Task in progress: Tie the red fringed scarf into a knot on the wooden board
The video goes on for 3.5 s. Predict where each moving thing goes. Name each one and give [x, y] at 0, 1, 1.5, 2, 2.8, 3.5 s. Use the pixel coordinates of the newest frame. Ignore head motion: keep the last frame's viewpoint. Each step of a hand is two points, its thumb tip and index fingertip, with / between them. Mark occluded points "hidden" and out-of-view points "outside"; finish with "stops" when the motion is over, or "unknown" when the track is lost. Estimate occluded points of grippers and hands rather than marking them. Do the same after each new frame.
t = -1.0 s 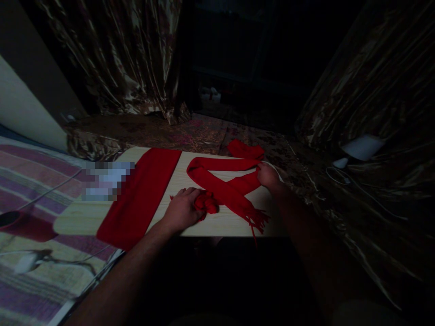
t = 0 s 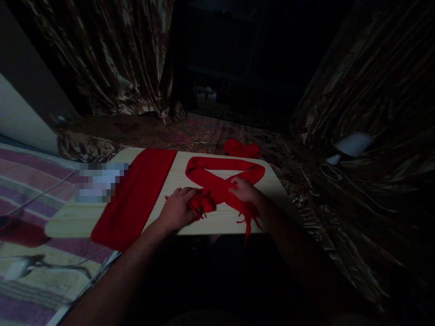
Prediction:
left hand: [199, 208]/[202, 194] [178, 222]/[182, 195] [177, 202]/[178, 191] [224, 160]/[227, 169] [219, 184]/[214, 182] [224, 189]/[220, 178]
right hand: [230, 188]/[230, 185] [222, 190]/[217, 186] [221, 190]/[217, 185] [230, 184]/[226, 177] [228, 171]/[231, 161] [248, 189]/[247, 188]

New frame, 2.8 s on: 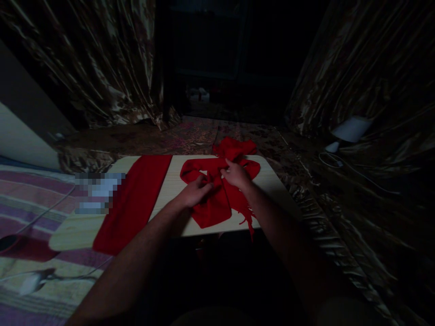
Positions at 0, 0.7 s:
right hand: [223, 170]/[225, 160] [244, 186]/[244, 185]

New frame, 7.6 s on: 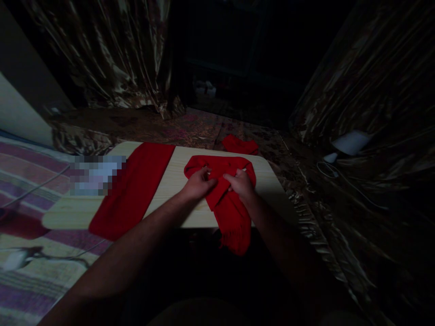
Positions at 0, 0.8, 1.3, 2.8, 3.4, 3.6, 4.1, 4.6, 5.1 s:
red fringed scarf: [221, 187] [226, 188] [231, 189] [232, 193] [225, 190] [227, 190] [220, 182] [216, 180] [216, 181]
left hand: [219, 180]/[217, 175] [219, 194]/[224, 173] [219, 193]/[227, 174] [226, 196]/[229, 182] [218, 190]/[222, 176] [218, 190]/[222, 177] [213, 181]/[216, 171] [205, 169]/[198, 159] [206, 173]/[201, 164]
right hand: [223, 175]/[222, 174] [232, 178]/[235, 175] [242, 214]/[240, 201] [272, 254]/[273, 253] [261, 218]/[254, 206] [256, 202]/[252, 192] [236, 169]/[238, 163] [244, 164]/[243, 161] [260, 190]/[263, 187]

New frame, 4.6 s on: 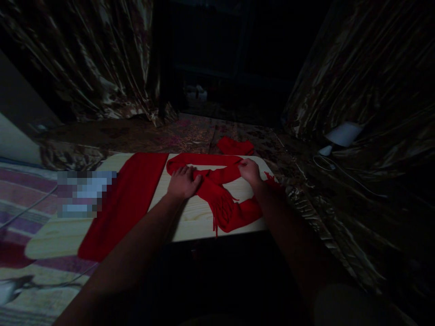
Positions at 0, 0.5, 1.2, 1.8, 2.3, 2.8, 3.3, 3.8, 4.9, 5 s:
red fringed scarf: [213, 186] [214, 187] [221, 193] [221, 191] [217, 188] [213, 187] [211, 186] [211, 186] [214, 188] [214, 189]
left hand: [201, 175]/[193, 166] [203, 180]/[196, 170] [215, 213]/[227, 199] [213, 209]/[223, 199] [197, 193]/[201, 180] [199, 194]/[203, 181] [198, 189]/[203, 182] stops
right hand: [240, 166]/[240, 164] [259, 192]/[262, 188] [261, 188]/[261, 183] [236, 232]/[236, 232] [229, 191]/[227, 190] [217, 197]/[216, 183] [214, 207]/[208, 197] [215, 201]/[213, 192] [229, 211]/[228, 201] [234, 212]/[232, 204]

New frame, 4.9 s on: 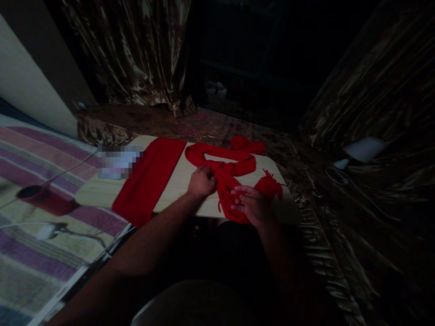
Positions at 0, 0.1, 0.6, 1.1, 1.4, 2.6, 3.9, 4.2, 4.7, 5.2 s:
left hand: [212, 178]/[215, 171] [212, 178]/[215, 171] [213, 178]/[214, 171] [213, 178]/[214, 172] [214, 178]/[214, 173] [214, 179]/[214, 172] [214, 179]/[215, 173] [215, 180]/[218, 171] [220, 186]/[224, 180] [217, 188]/[224, 179]
right hand: [237, 196]/[236, 189] [241, 198]/[240, 192] [269, 200]/[268, 200] [264, 193]/[269, 191] [266, 195]/[269, 190] [274, 179]/[272, 165] unknown

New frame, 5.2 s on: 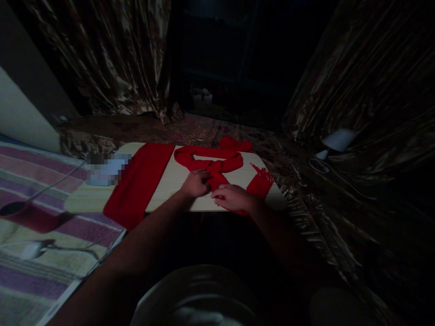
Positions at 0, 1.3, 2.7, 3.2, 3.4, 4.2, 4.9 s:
right hand: [216, 200]/[213, 200] [224, 185]/[219, 180] [240, 195]/[237, 199] [230, 187]/[227, 182] [225, 188]/[218, 182] [226, 185]/[220, 183] [213, 191]/[212, 188]

